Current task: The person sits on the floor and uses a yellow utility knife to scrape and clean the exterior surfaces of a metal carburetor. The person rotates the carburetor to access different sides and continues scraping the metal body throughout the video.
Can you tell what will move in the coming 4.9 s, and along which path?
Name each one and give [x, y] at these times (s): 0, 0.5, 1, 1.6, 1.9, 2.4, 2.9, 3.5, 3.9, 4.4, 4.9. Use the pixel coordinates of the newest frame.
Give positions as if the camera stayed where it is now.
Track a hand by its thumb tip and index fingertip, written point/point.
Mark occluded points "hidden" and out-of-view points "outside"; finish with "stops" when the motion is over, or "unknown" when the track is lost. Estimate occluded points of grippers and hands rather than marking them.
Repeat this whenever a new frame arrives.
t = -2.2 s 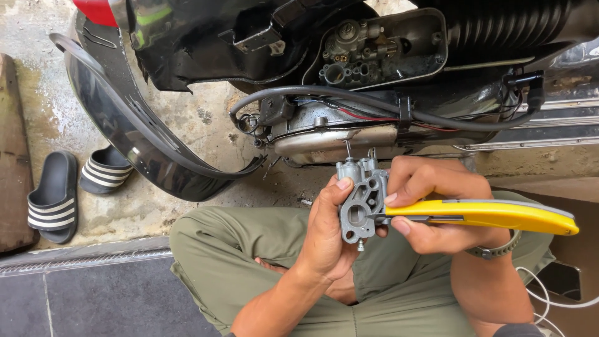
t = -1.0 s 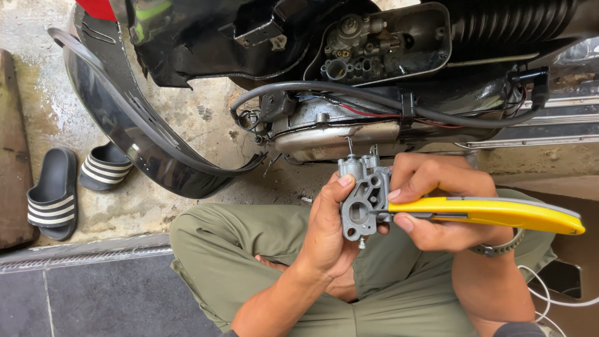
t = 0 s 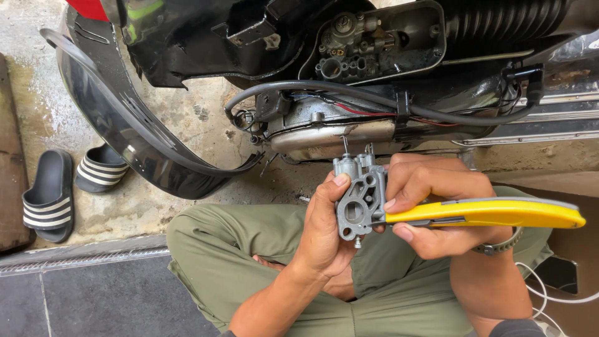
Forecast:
yellow utility knife: [483, 212] [501, 191] [488, 188] [489, 188] [493, 189] [495, 189] [493, 189] [490, 187] stops
left hand: [345, 177]/[369, 180] [338, 170]/[373, 168] [338, 171]/[374, 167] [338, 172]/[373, 168] stops
right hand: [395, 228]/[396, 214] [411, 203]/[409, 186] [401, 195]/[403, 178] [396, 193]/[402, 176] [396, 197]/[405, 183] [395, 194]/[404, 179] [391, 194]/[402, 177] [391, 197]/[399, 186] [390, 192]/[401, 178] [390, 190]/[400, 179] [391, 186]/[401, 175]

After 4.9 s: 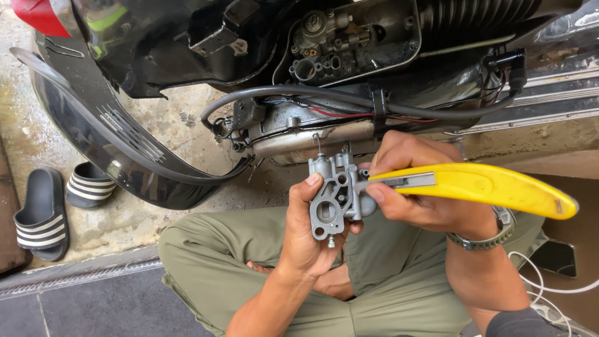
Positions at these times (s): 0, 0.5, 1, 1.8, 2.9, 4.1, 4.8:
yellow utility knife: [471, 182] [469, 191] [469, 190] [472, 191] [475, 188] [474, 199] [472, 192]
right hand: [370, 189]/[380, 177] [370, 201]/[381, 190] [370, 204]/[379, 191] [371, 198]/[382, 187] [375, 203]/[380, 192] [374, 200]/[381, 184] [374, 191]/[380, 178]

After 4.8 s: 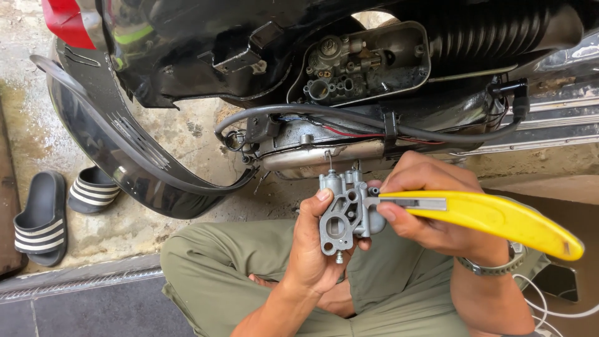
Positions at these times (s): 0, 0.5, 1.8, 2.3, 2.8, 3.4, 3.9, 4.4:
yellow utility knife: [480, 212] [480, 201] [480, 208] [483, 210] [495, 200] [485, 210] [486, 209] [481, 217]
right hand: [384, 207]/[390, 195] [383, 200]/[386, 186] [383, 205]/[388, 192] [384, 213]/[389, 199] [399, 204]/[397, 188] [388, 212]/[389, 200] [385, 215]/[389, 201] [384, 201]/[388, 186]

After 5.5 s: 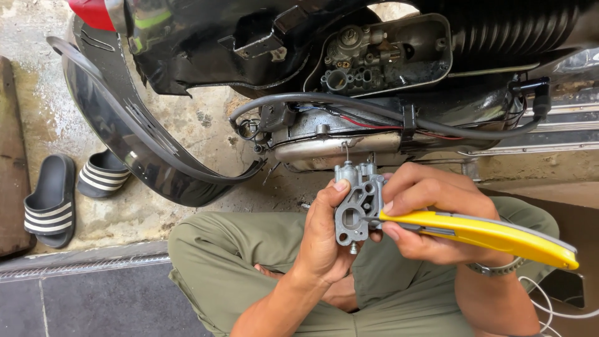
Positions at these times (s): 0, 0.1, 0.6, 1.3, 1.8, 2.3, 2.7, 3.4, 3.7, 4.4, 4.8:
yellow utility knife: [477, 232] [480, 236] [477, 239] [475, 236] [471, 230] [475, 236] [474, 239] [473, 240] [475, 244] stops
right hand: [385, 228]/[392, 213] [392, 236]/[394, 223] [388, 240]/[395, 225] [384, 229]/[393, 216] [382, 220]/[387, 204] [382, 223]/[381, 211] [382, 227]/[382, 216] [380, 225]/[386, 215] [386, 232]/[387, 222] [383, 234]/[388, 229] [384, 232]/[385, 221]

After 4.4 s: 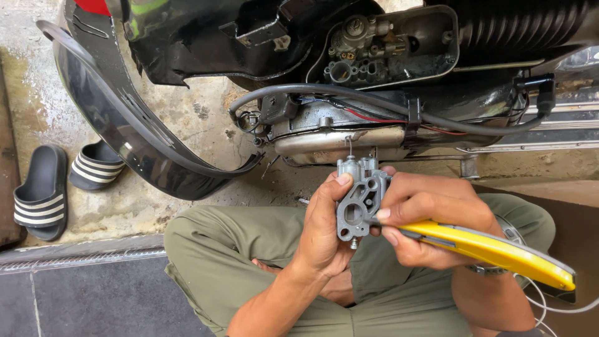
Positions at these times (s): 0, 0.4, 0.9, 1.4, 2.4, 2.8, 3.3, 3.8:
yellow utility knife: [480, 246] [480, 244] [481, 248] [479, 253] [472, 254] [477, 254] [475, 263] [473, 286]
left hand: [347, 175]/[374, 175] [347, 175]/[372, 176] [349, 174]/[378, 172] [348, 175]/[374, 176] [349, 175]/[374, 174] [349, 174]/[374, 175] [350, 175]/[373, 175] [351, 175]/[363, 183]
right hand: [388, 230]/[393, 225] [389, 228]/[390, 217] [389, 231]/[397, 224] [387, 232]/[398, 226] [378, 235]/[387, 227] [385, 238]/[395, 231] [385, 243]/[398, 232] [388, 245]/[404, 239]

